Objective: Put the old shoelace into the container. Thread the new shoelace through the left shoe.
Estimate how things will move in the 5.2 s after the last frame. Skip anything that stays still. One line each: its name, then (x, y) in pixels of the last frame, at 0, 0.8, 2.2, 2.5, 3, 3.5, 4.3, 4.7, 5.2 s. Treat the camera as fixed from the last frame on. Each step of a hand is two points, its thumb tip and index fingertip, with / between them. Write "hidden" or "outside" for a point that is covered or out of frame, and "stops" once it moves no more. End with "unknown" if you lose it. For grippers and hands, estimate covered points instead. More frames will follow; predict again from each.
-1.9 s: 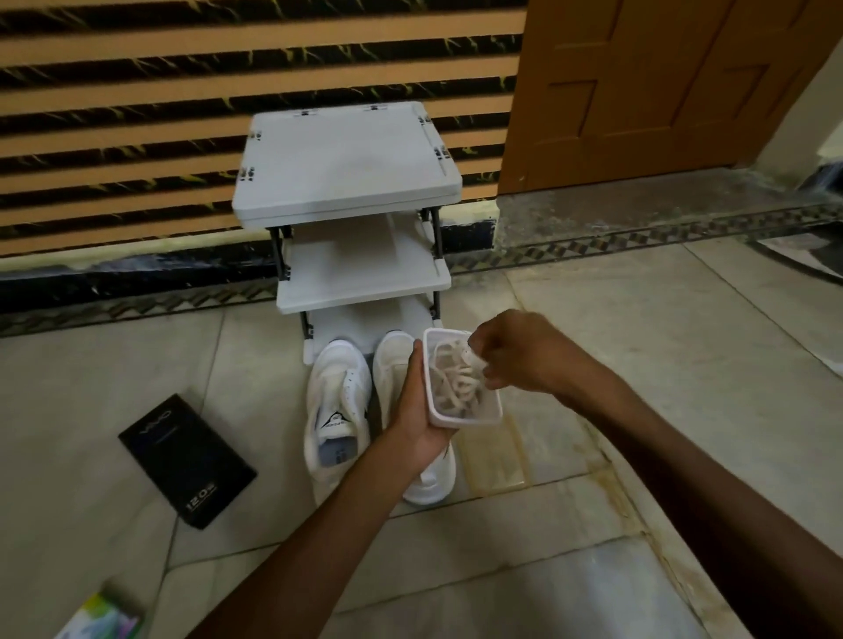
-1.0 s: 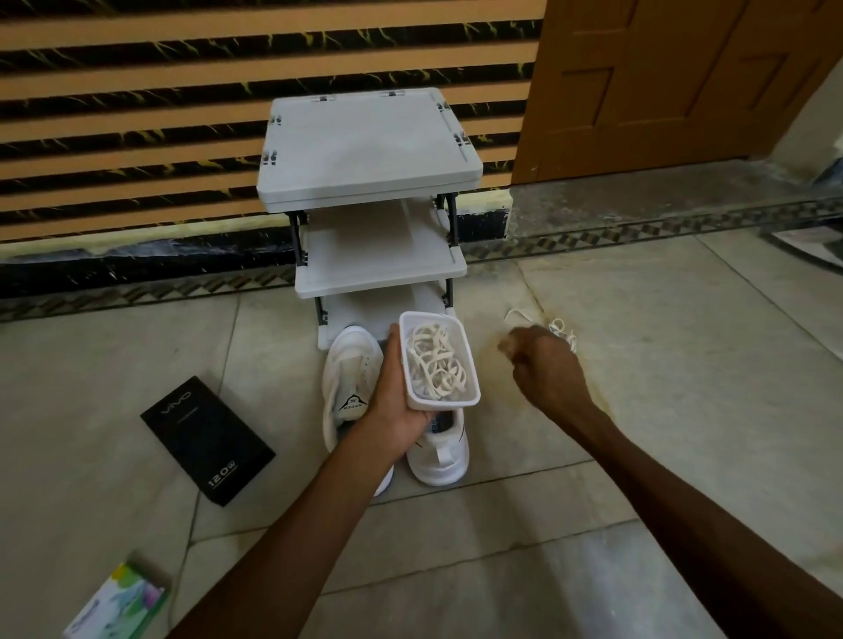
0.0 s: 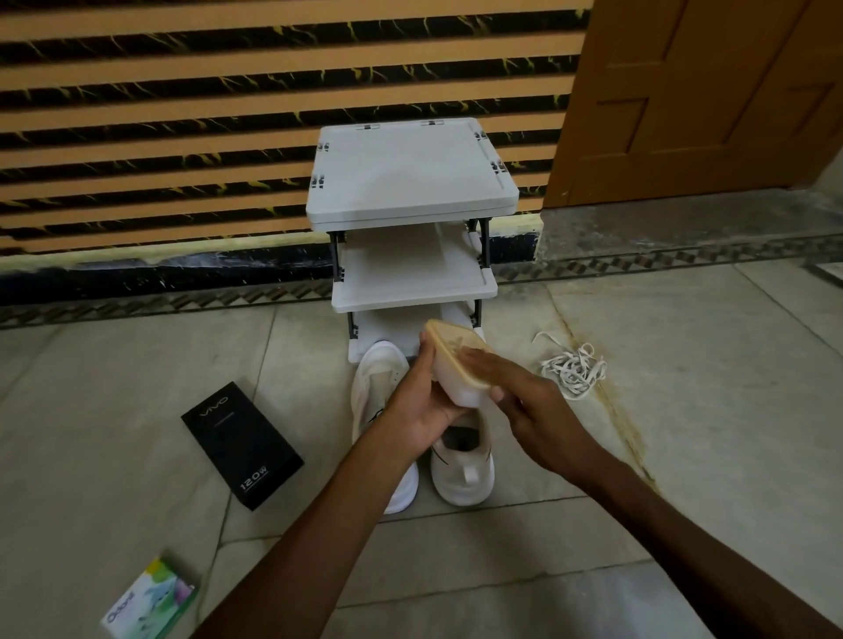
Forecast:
small white plastic container: (460, 372) (481, 353) (454, 248) stops
translucent yellowish container lid: (460, 350) (481, 349) (454, 239) stops
off-white old shoelace: (460, 356) (480, 352) (452, 243) stops
white new shoelace: (570, 366) (570, 366) (570, 366) (575, 358) (556, 419) (589, 435) (601, 400) (598, 399) (616, 380)
white new shoelace: (577, 372) (577, 372) (577, 372) (579, 363) (559, 426) (603, 441) (634, 434) stops
left hand: (431, 334)/(465, 354) (434, 297)/(446, 324) (435, 310)/(444, 307) (501, 349)/(510, 349) (518, 374)/(532, 370) (542, 411)/(535, 399) (554, 364)/(548, 369) (543, 358)/(537, 360) (470, 269)/(477, 286)
right hand: (487, 382)/(468, 354) (546, 306)/(508, 334) (523, 301)/(514, 304) (571, 394)/(582, 355) (573, 448)/(551, 433) (621, 471)/(584, 433) (568, 377)/(562, 388) (562, 375)/(554, 377) (619, 410)/(614, 416)

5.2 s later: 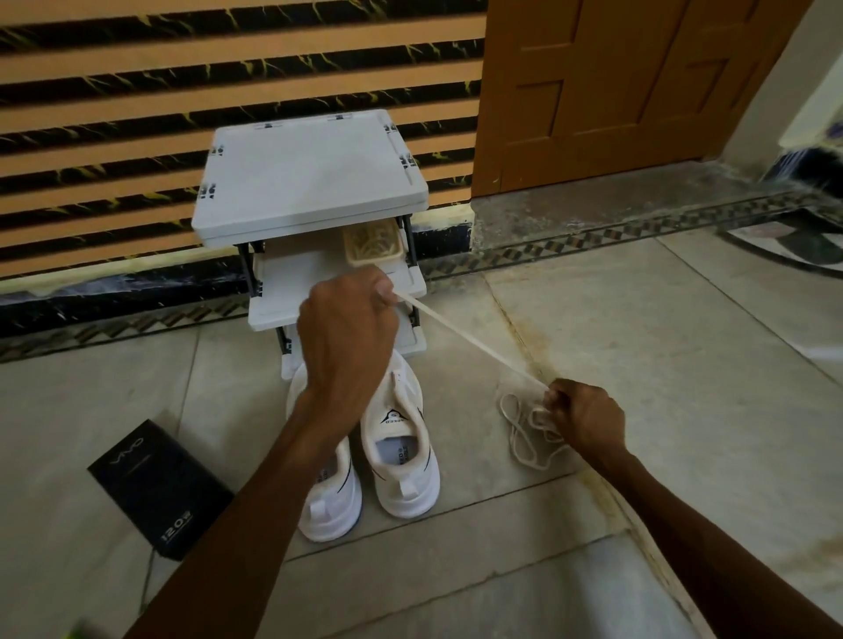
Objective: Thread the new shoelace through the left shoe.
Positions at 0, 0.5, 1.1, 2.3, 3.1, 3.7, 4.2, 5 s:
white new shoelace: (527, 379) (506, 390) (473, 398) (472, 405) (475, 347) (449, 399) (447, 405) (446, 393)
left hand: (375, 275)/(386, 292) (476, 363)/(482, 348) (460, 367)/(467, 364) (461, 335)/(462, 336) (435, 316)/(449, 287) (449, 338)/(453, 347) (448, 338)/(452, 344) (420, 307)/(437, 313)
right hand: (555, 396)/(551, 402) (496, 340)/(492, 361) (489, 363)/(486, 370) (479, 337)/(476, 353) (494, 341)/(485, 360) (467, 331)/(475, 348) (465, 329)/(469, 344) (511, 348)/(504, 370)

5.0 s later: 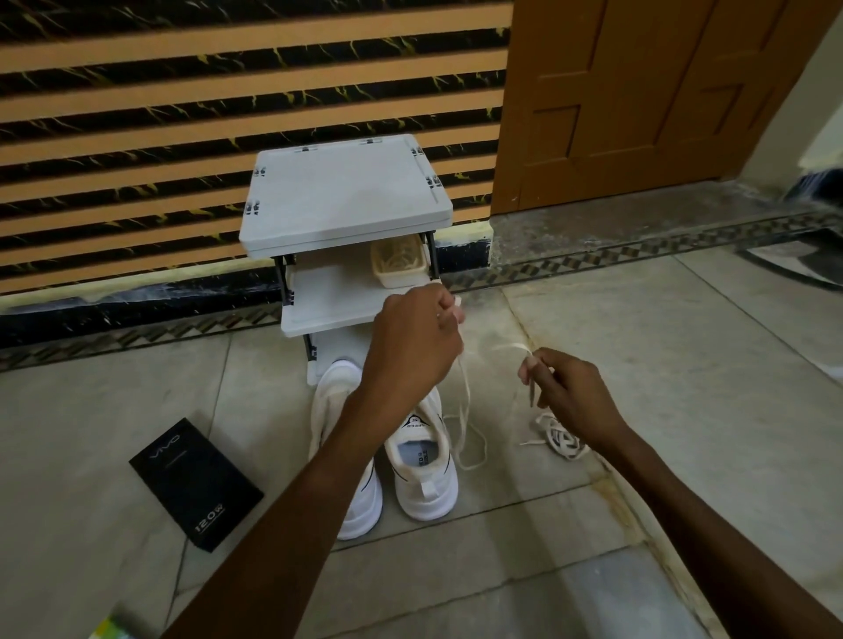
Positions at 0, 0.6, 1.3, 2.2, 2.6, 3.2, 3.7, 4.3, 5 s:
white new shoelace: (469, 395) (444, 308) (456, 391) (455, 396) (453, 391) (374, 339) (405, 401) (423, 414) (345, 380)
left hand: (446, 315)/(461, 321) (392, 244)/(404, 251) (447, 318)/(454, 323) (447, 316)/(450, 317) (422, 309)/(427, 315) (271, 341)/(275, 343) (386, 367)/(392, 341) (401, 360)/(399, 370) (297, 388)/(283, 380)
right hand: (530, 357)/(523, 378) (532, 425)/(525, 427) (484, 329)/(477, 326) (445, 322)/(430, 340) (440, 319)/(427, 355) (388, 330)/(399, 386) (406, 347)/(409, 389) (412, 354)/(412, 390) (367, 365)/(385, 416)

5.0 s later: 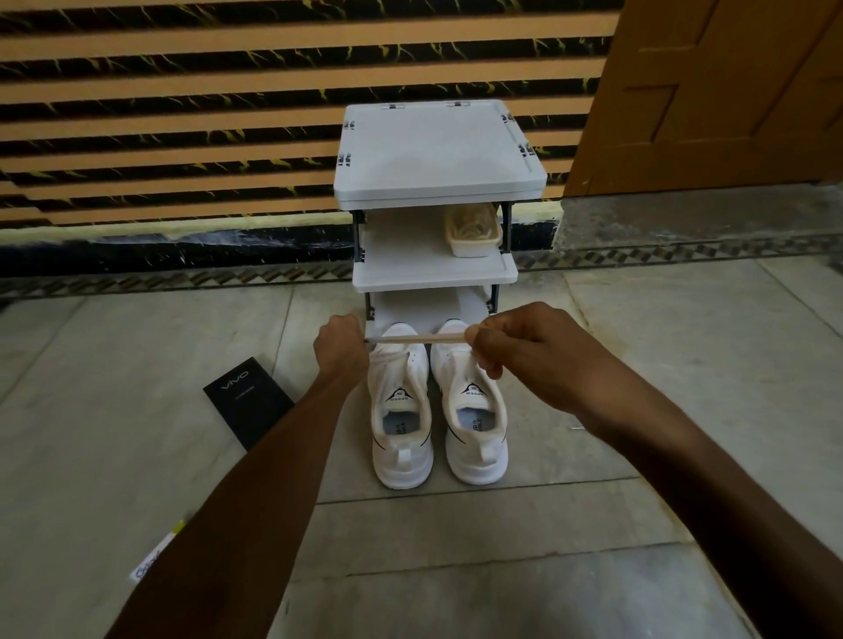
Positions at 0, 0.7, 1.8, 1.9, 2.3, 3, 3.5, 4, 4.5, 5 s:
white new shoelace: (421, 339) (455, 409) (471, 418) (472, 417) (485, 465) (478, 534) (484, 532) (539, 591) (550, 537) (524, 525)
white left sneaker: (400, 404) (400, 404) (400, 404) (400, 404) (400, 404) (400, 404) (400, 404) (400, 404) (407, 410) (401, 441)
left hand: (362, 343)/(350, 334) (418, 368)/(425, 364) (440, 390)/(437, 384) (438, 385)/(438, 382) (466, 493)/(459, 496) (463, 570)/(451, 580) (459, 494)/(448, 519) (541, 612)/(524, 625) (422, 393)/(417, 380) (385, 422)/(379, 400)
right hand: (467, 321)/(483, 371) (469, 433)/(492, 430) (468, 326)/(457, 336) (472, 332)/(460, 342) (496, 356)/(484, 363) (470, 396)/(461, 412) (469, 456)/(476, 481) (494, 428)/(498, 458) (469, 398)/(461, 409) (440, 415)/(445, 420)

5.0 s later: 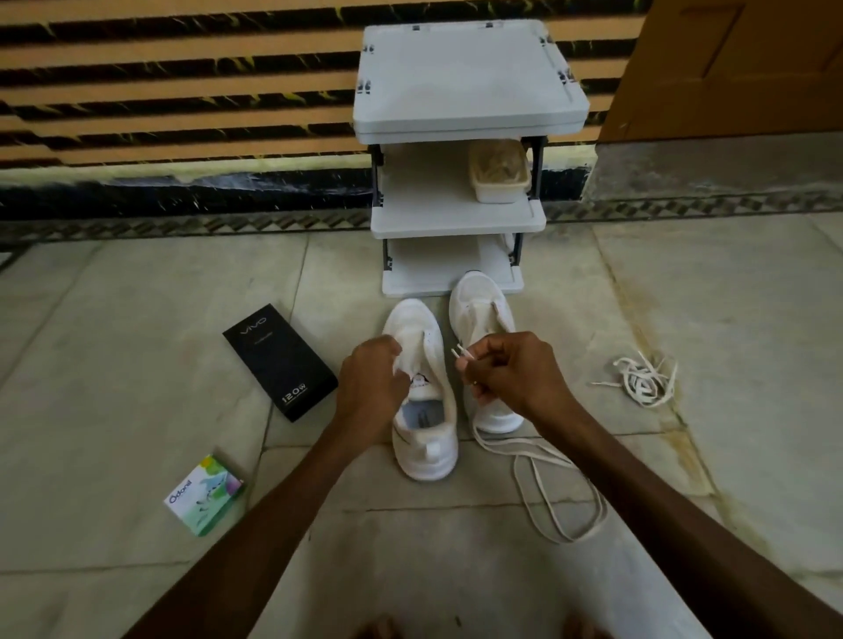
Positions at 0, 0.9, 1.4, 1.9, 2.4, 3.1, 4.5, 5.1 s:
white new shoelace: (543, 472) (550, 483) (552, 477) (545, 472) (546, 470) (552, 474) (510, 457) (363, 418)
white left sneaker: (420, 389) (424, 473) stops
left hand: (404, 370)/(398, 349) (402, 424)/(403, 410) (397, 423)/(404, 411) (400, 426)/(405, 418) (401, 416)/(402, 417) (394, 415)/(398, 421) (384, 422)/(383, 428) (369, 438)/(340, 469)
right hand: (461, 364)/(466, 369) (432, 420)/(442, 432) (421, 411)/(427, 421) (416, 420)/(420, 424) (412, 425)/(415, 420) (394, 446)/(420, 459) (405, 444)/(418, 456) (407, 447)/(418, 457)

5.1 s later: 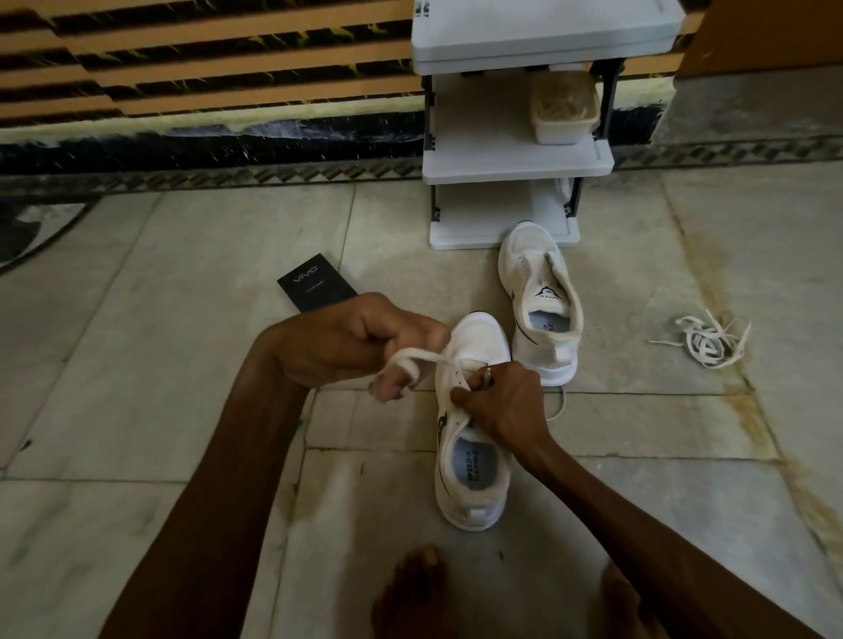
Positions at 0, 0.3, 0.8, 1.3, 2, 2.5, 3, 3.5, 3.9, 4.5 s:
white new shoelace: (419, 358) (441, 405) (505, 396) (441, 286) (417, 414) (398, 408) (374, 384) stops
left hand: (433, 369)/(406, 397) (371, 401)/(377, 402) (520, 367)/(537, 348) (390, 147)/(411, 190) (481, 340)/(483, 344) (476, 362)/(473, 366) (465, 366)/(463, 372) (476, 356)/(472, 363) (472, 354)/(472, 360) (475, 364)/(475, 371)
right hand: (456, 392)/(467, 402) (482, 382)/(478, 389) (534, 316)/(526, 322) (593, 291)/(588, 292) (496, 333)/(490, 335) (491, 391)/(502, 378) (504, 391)/(484, 370) (501, 392)/(483, 366) (501, 391)/(484, 366) (508, 398)/(484, 369)

